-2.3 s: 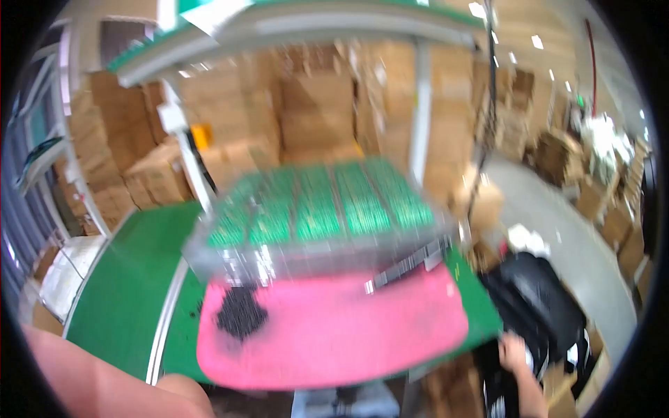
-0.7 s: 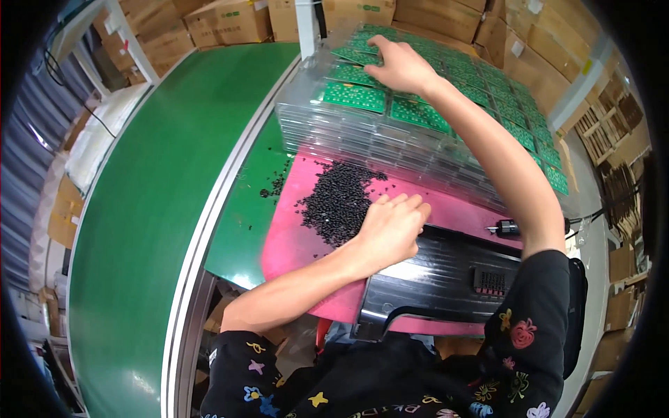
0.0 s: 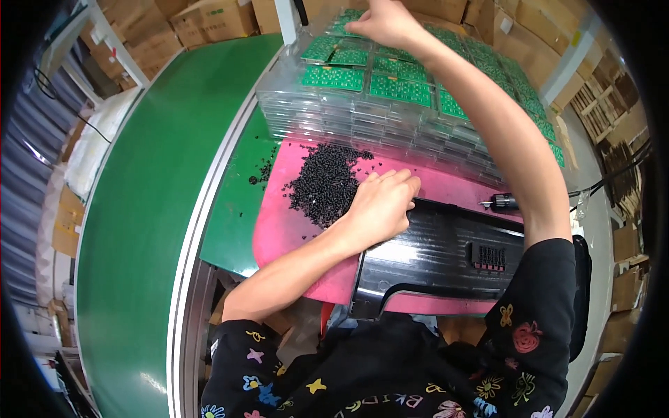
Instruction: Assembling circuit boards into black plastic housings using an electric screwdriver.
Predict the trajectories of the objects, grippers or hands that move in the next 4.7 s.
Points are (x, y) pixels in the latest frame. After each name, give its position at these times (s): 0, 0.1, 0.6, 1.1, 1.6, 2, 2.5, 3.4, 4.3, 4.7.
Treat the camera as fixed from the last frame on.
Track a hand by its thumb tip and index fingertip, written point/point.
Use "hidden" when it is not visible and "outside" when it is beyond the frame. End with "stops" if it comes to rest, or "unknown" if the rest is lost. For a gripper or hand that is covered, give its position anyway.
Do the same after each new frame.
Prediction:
green circuit board: (350, 54) (353, 54) (355, 56) (323, 38) (463, 182) (505, 252) (480, 306) (483, 262) (494, 245) (491, 261)
left hand: (407, 202)/(405, 195) (413, 205)/(411, 198) (414, 208)/(414, 200) (409, 206)/(409, 198) (437, 175)/(438, 151) (475, 274)/(495, 224) (461, 319)/(488, 282) (460, 270)/(477, 242) (509, 203)/(519, 151) unknown
right hand: (351, 30)/(362, 0) (333, 44)/(345, 7) (328, 62)/(333, 16) (313, 22)/(309, 14) (510, 196)/(510, 163) (533, 262)/(538, 253) (500, 335)/(515, 293) (505, 280)/(512, 249) (513, 270)/(529, 223) (529, 332)/(553, 317)

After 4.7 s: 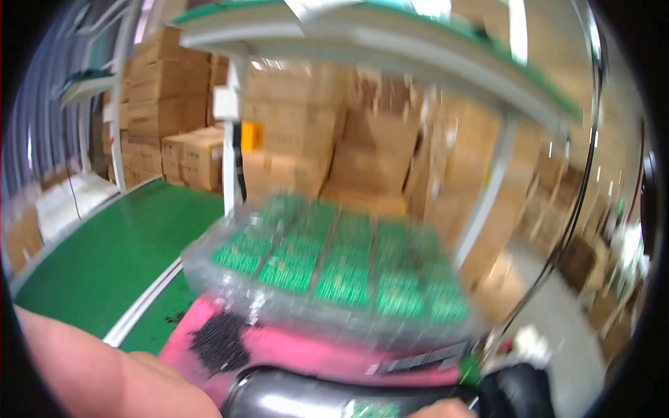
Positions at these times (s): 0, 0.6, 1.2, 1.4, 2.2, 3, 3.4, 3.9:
black electric screwdriver: (423, 359) (423, 359) (436, 348) (431, 334) (441, 367) (418, 373) (422, 379) (413, 374)
left hand: (223, 175)/(125, 70) (179, 384)/(114, 295) (233, 338)/(247, 328) (235, 334)/(242, 329) (365, 374)/(371, 369) (361, 373)/(365, 372) (356, 396)/(361, 388) (353, 396)/(356, 389)
right hand: outside outside (473, 338)/(480, 325) (457, 324)/(475, 306) (517, 339)/(481, 330) (500, 380)/(479, 360) (507, 396)/(497, 374) (495, 405)/(483, 380)

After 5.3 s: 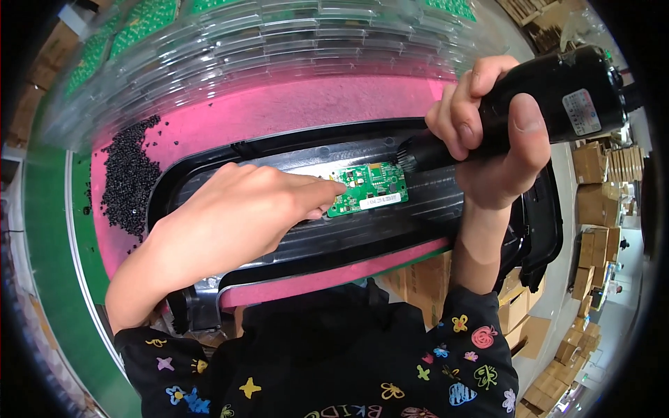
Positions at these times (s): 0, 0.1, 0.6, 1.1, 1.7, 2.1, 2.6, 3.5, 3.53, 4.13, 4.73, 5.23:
black electric screwdriver: (512, 113) (513, 114) (517, 196) (489, 122) (462, 74) (479, 109) (492, 159) (485, 179) (483, 179) (492, 187) (492, 204) (534, 167)
left hand: (307, 211)/(305, 202) (313, 210)/(308, 200) (341, 193)/(339, 178) (315, 155)/(310, 145) (302, 158)/(301, 145) (313, 173)/(305, 161) (329, 182)/(326, 166) (320, 149)/(303, 146) (319, 153)/(303, 148) (308, 180)/(297, 174) (330, 207)/(324, 188) (315, 186)/(321, 176)

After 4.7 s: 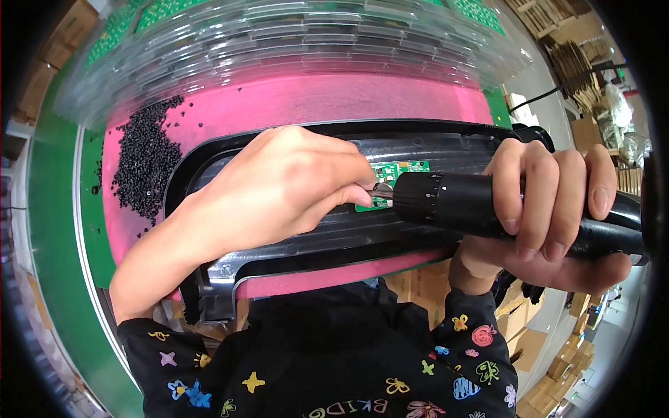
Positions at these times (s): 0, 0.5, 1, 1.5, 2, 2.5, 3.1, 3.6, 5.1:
black plastic housing: (350, 214) (350, 214) (350, 214) (350, 214) (343, 186) (366, 153) (14, 207) (57, 305) (80, 362)
black plastic housing: hidden hidden hidden hidden hidden (581, 250) (539, 192) (527, 180) (587, 226)
green circuit board: (391, 180) (391, 180) (391, 180) (391, 180) (391, 180) (374, 181) hidden hidden (81, 372)
black electric screwdriver: (512, 209) (551, 177) (551, 189) (544, 178) (513, 131) (459, 84) stops
left hand: (359, 201)/(355, 182) (345, 179)/(353, 169) (348, 180)/(353, 171) (345, 174)/(348, 163) (218, 164)/(211, 133) (127, 169)/(114, 143) (42, 297)/(39, 293) (68, 304)/(47, 297) (236, 122)/(215, 72)
right hand: (613, 292)/(603, 206) (608, 207)/(550, 144) (605, 210)/(551, 151) (583, 207)/(534, 153) (560, 109)/(532, 101) (630, 175)/(633, 168) (517, 201)/(529, 196) (550, 217)/(555, 218) (595, 266)/(597, 266)

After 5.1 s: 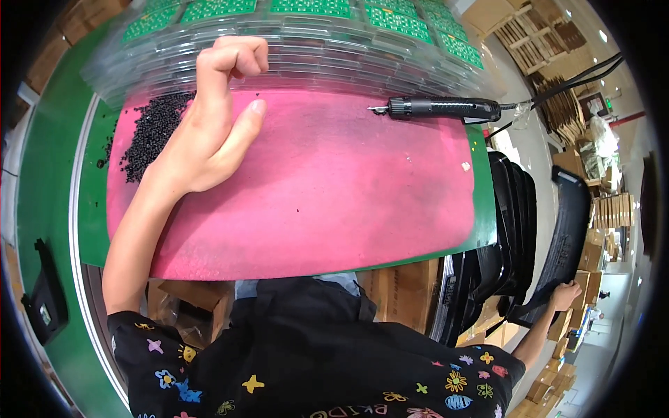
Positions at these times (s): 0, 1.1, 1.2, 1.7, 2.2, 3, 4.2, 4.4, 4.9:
black plastic housing: (562, 246) (330, 197) (327, 195) (316, 196) stops
green circuit board: (310, 6) (310, 6) (303, 5) (303, 26) (369, 149) (343, 189) (343, 179) stops
black electric screwdriver: (441, 108) (441, 108) (441, 108) (441, 108) (441, 108) (441, 108) (421, 72) (420, 60) (454, 135)
left hand: (254, 105)/(253, 61) (251, 160)/(247, 140) (249, 160)/(247, 141) (270, 149)/(268, 51) (322, 175)/(338, 115) (304, 210)/(316, 168) (216, 109)/(217, 102) (219, 91)/(217, 91) (326, 156)/(324, 145)
right hand: (571, 281)/(574, 281) (324, 8)/outside (316, 12)/outside (323, 12)/outside (409, 178)/(413, 125) (377, 207)/(379, 164) (424, 59)/(441, 43) (447, 39)/(418, 19) (563, 134)/(519, 96)

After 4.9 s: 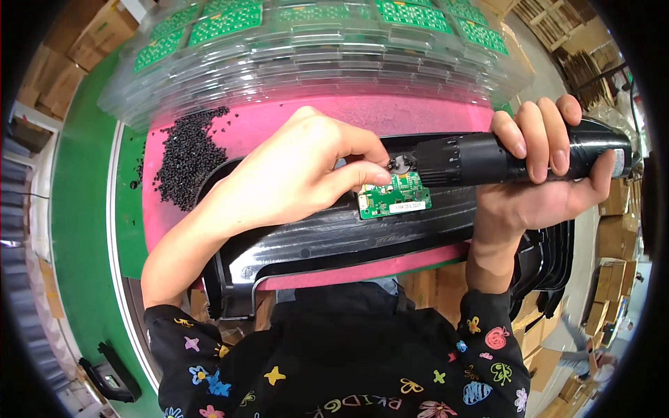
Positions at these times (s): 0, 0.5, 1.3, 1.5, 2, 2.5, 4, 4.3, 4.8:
black electric screwdriver: (512, 157) (511, 171) (508, 138) (501, 137) (514, 179) (501, 186) (340, 170) (334, 151) (360, 182)
left hand: (379, 178)/(375, 165) (365, 184)/(371, 172) (358, 212)/(363, 198) (348, 211)/(350, 200) (371, 194)/(375, 188) (378, 177)/(381, 164) (345, 166)/(345, 159) (342, 160)/(344, 148) (351, 182)/(346, 167)
right hand: (615, 159)/(577, 116) (611, 240)/(576, 152) (571, 132)/(513, 107) (551, 121)/(494, 102) (622, 206)/(584, 143) (630, 284)/(617, 163) (501, 120)/(425, 97) (449, 111)/(388, 94) (573, 165)/(483, 102)

